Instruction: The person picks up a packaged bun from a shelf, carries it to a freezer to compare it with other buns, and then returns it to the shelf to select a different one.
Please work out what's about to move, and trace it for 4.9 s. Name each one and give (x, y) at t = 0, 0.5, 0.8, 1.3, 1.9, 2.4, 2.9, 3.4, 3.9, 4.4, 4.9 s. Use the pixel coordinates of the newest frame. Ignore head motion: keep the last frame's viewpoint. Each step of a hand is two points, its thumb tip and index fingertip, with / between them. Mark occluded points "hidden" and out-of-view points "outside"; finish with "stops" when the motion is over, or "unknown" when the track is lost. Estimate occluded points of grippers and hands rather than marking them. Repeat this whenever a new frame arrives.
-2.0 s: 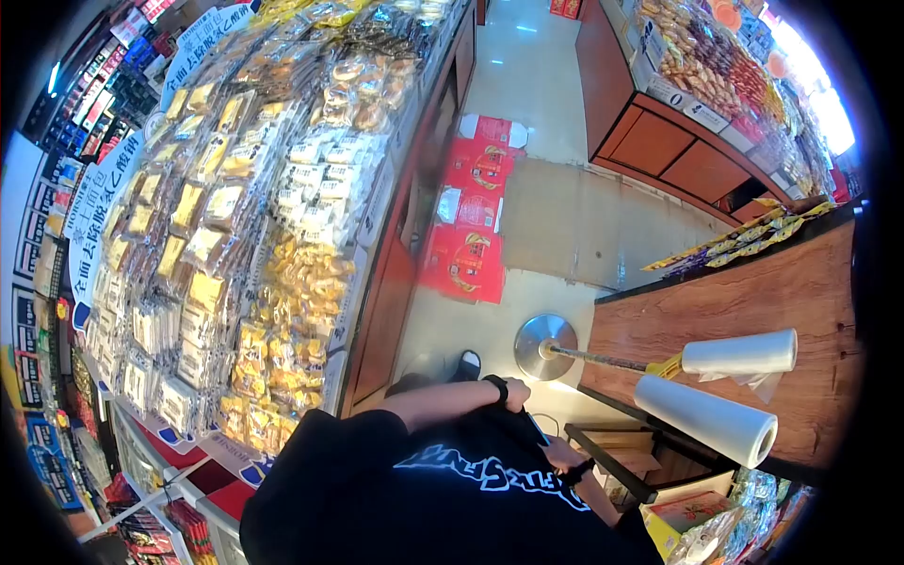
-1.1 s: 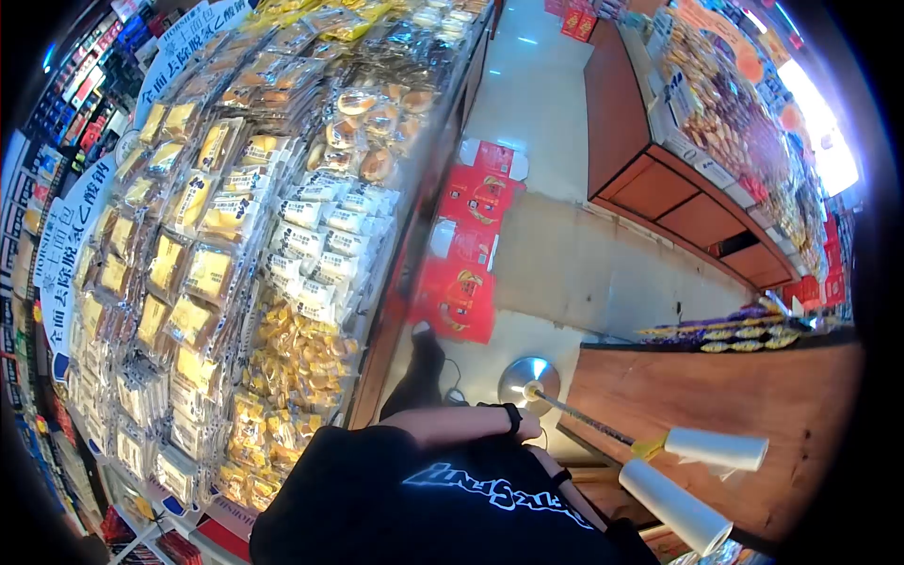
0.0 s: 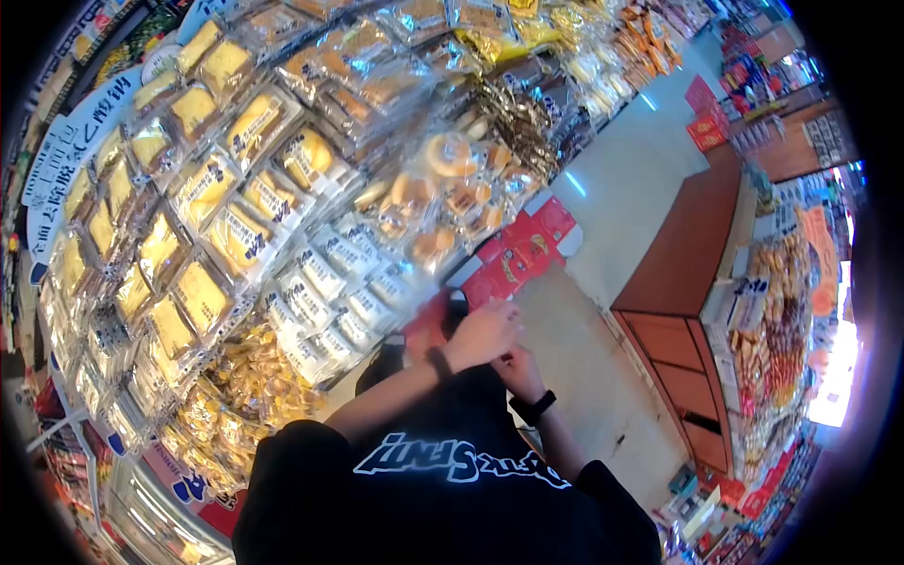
round white bun in clear wrapper: hidden hidden hidden hidden hidden hidden (589, 107) (589, 107) (589, 107) (592, 106) (570, 87)
left hand: (518, 324)/(514, 311) (419, 195)/(398, 174) (422, 195)/(393, 167) (403, 198)/(380, 186) (394, 233)/(375, 215) (566, 265)/(558, 250) (649, 247)/(642, 244) (677, 223)/(680, 217) (678, 154)/(680, 145) (598, 79)/(583, 70) (595, 69)/(589, 77)
right hand: (489, 356)/(492, 349) (482, 219)/(474, 216) (446, 220)/(433, 211) (434, 230)/(422, 217) (474, 253)/(467, 240) (562, 262)/(555, 252) (639, 245)/(636, 238) (657, 232)/(653, 222) (661, 153)/(656, 146) (613, 84)/(604, 76) (601, 73)/(588, 72)

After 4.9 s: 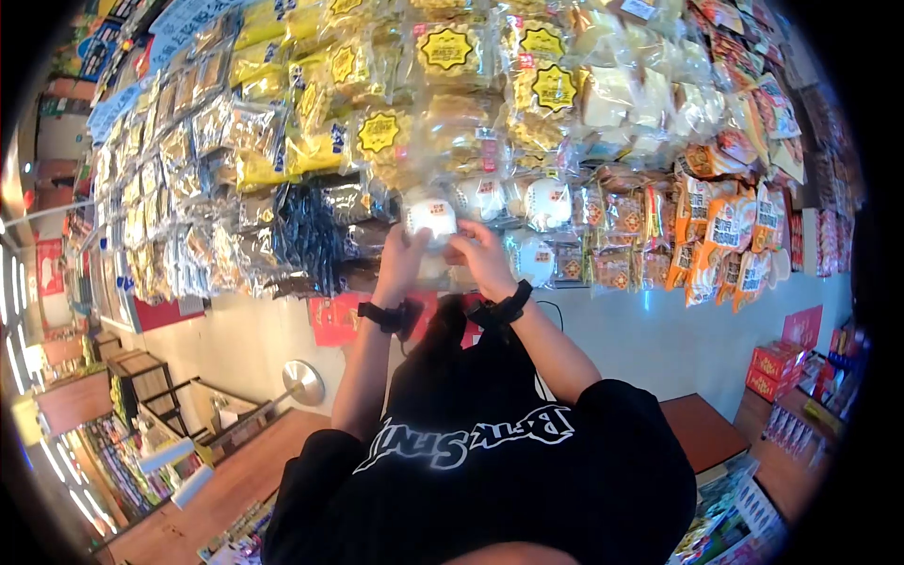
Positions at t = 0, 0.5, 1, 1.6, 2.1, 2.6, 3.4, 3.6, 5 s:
round white bun in clear wrapper: (431, 222) (361, 305) (260, 398) (214, 405) (179, 388) (160, 368) (142, 376) (137, 377) (124, 303)
left hand: (428, 226)/(424, 229) (343, 329)/(336, 309) (239, 415)/(237, 401) (200, 417)/(199, 410) (168, 393)/(171, 389) (157, 371)/(158, 366) (137, 377)/(139, 375) (136, 378)/(138, 377) (123, 307)/(123, 302)
right hand: (451, 234)/(452, 220) (352, 319)/(357, 304) (248, 409)/(251, 396) (201, 409)/(199, 403) (166, 392)/(168, 388) (148, 372)/(151, 368) (136, 376)/(137, 373) (130, 379)/(131, 375) (117, 322)/(120, 315)

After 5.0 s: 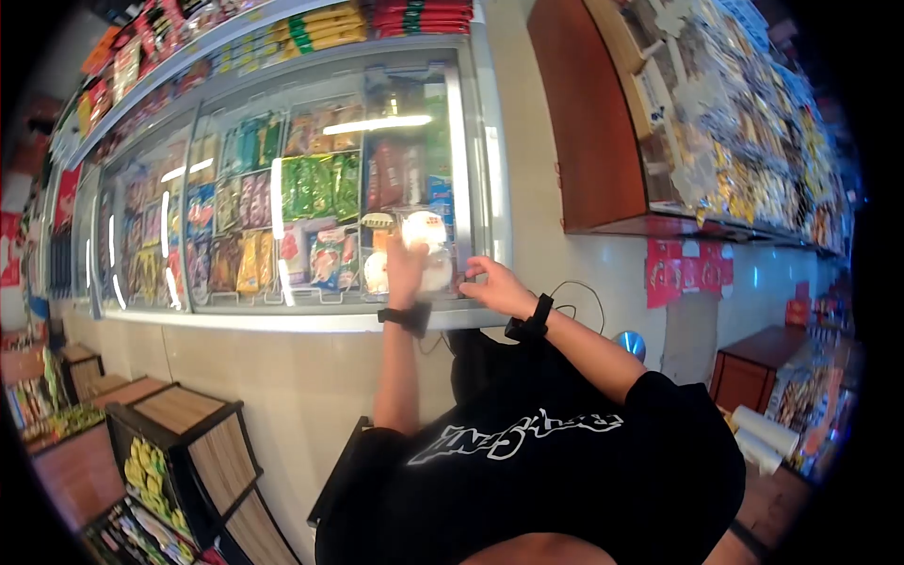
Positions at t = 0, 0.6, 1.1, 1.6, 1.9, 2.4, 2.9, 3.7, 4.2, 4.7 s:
left hand: (424, 243)/(404, 230) (423, 243)/(407, 226) (625, 299)/(620, 283) (710, 322)/(705, 309) (731, 310)/(726, 300) (754, 286)/(749, 280) (771, 290)/(767, 285) (793, 300)/(789, 299) (809, 279)/(805, 276) (812, 253)/(809, 250)
right hand: (463, 283)/(469, 260) (522, 281)/(525, 260) (659, 303)/(652, 291) (715, 341)/(711, 339) (737, 321)/(732, 320) (754, 291)/(750, 295) (761, 292)/(757, 293) (785, 306)/(781, 311) (803, 281)/(800, 285) (807, 254)/(806, 254)

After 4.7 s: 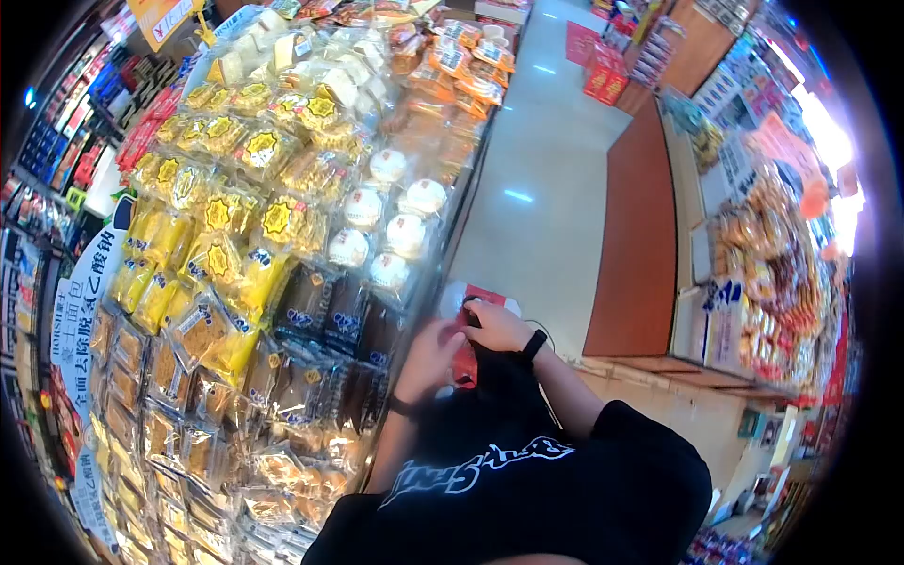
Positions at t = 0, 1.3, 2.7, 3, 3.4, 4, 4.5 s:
round white bun in clear wrapper: (407, 233) (427, 230) outside outside outside outside outside
left hand: (461, 335)/(455, 322) (433, 228)/(412, 246) outside outside outside outside outside
right hand: (465, 325)/(468, 309) (446, 228)/(441, 213) outside outside outside outside outside

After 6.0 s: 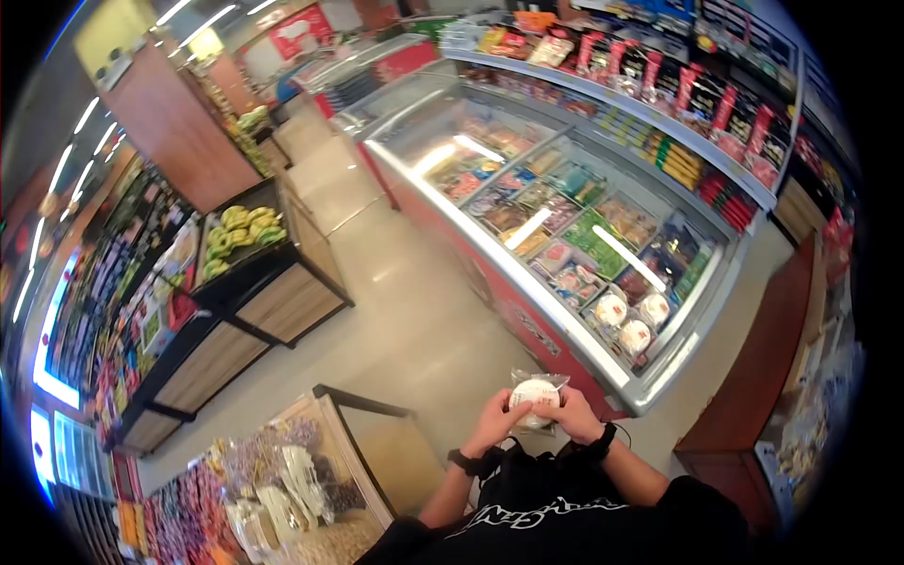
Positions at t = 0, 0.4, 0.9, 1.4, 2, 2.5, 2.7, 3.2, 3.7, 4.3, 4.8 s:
round white bun in clear wrapper: (535, 401) (570, 334) (613, 291) (633, 284) (636, 290) (636, 290) (636, 290) hidden hidden hidden hidden
left hand: (527, 398)/(525, 393) (559, 347)/(562, 348) (600, 300)/(598, 303) (624, 293)/(624, 291) (612, 293)/(608, 270) (691, 441)/(695, 432) (685, 485)/(691, 478) (724, 549)/(732, 543) unknown
right hand: (536, 403)/(535, 388) (565, 341)/(569, 327) (606, 313)/(613, 314) (626, 345)/(628, 350) (648, 396)/(649, 398) (671, 523)/(669, 520) (665, 555)/(664, 551) outside unknown

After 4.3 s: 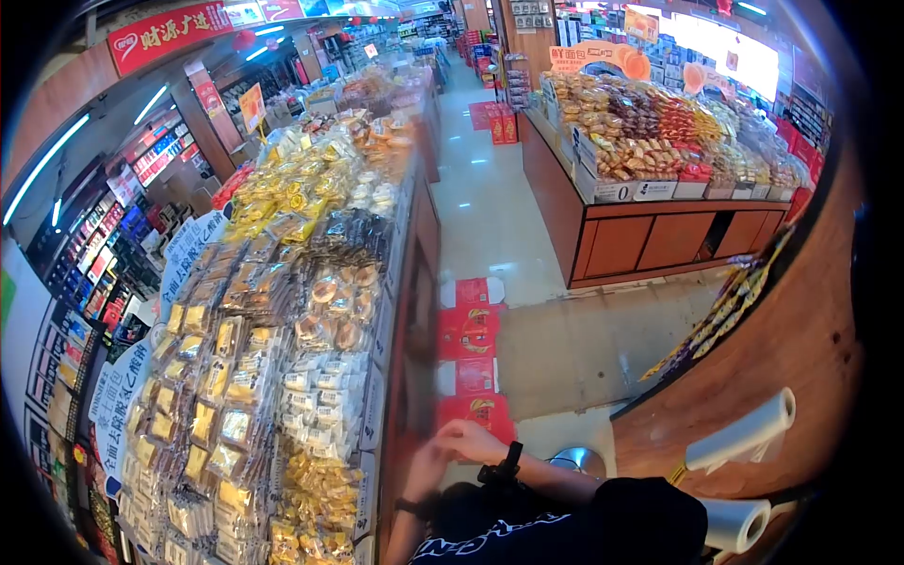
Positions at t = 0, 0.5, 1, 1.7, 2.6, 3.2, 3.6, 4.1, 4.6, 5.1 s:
round white bun in clear wrapper: hidden hidden (382, 198) (382, 198) (383, 204) (376, 184) (390, 206) (409, 281) (410, 419) (398, 499)
left hand: (450, 445)/(451, 436) (467, 348)/(463, 356) (429, 245)/(432, 249) (400, 212)/(400, 215) (390, 200)/(384, 205) (380, 183)/(377, 185) (392, 206)/(377, 218) (401, 281)/(404, 295) (397, 417)/(403, 430) (393, 511)/(401, 506)
right hand: (438, 436)/(438, 435) (457, 340)/(457, 337) (416, 239)/(418, 239) (391, 211)/(395, 212) (391, 205)/(393, 206) (384, 189)/(384, 189) (392, 207)/(386, 212) (412, 278)/(406, 287) (387, 425)/(403, 437) (378, 506)/(387, 504)

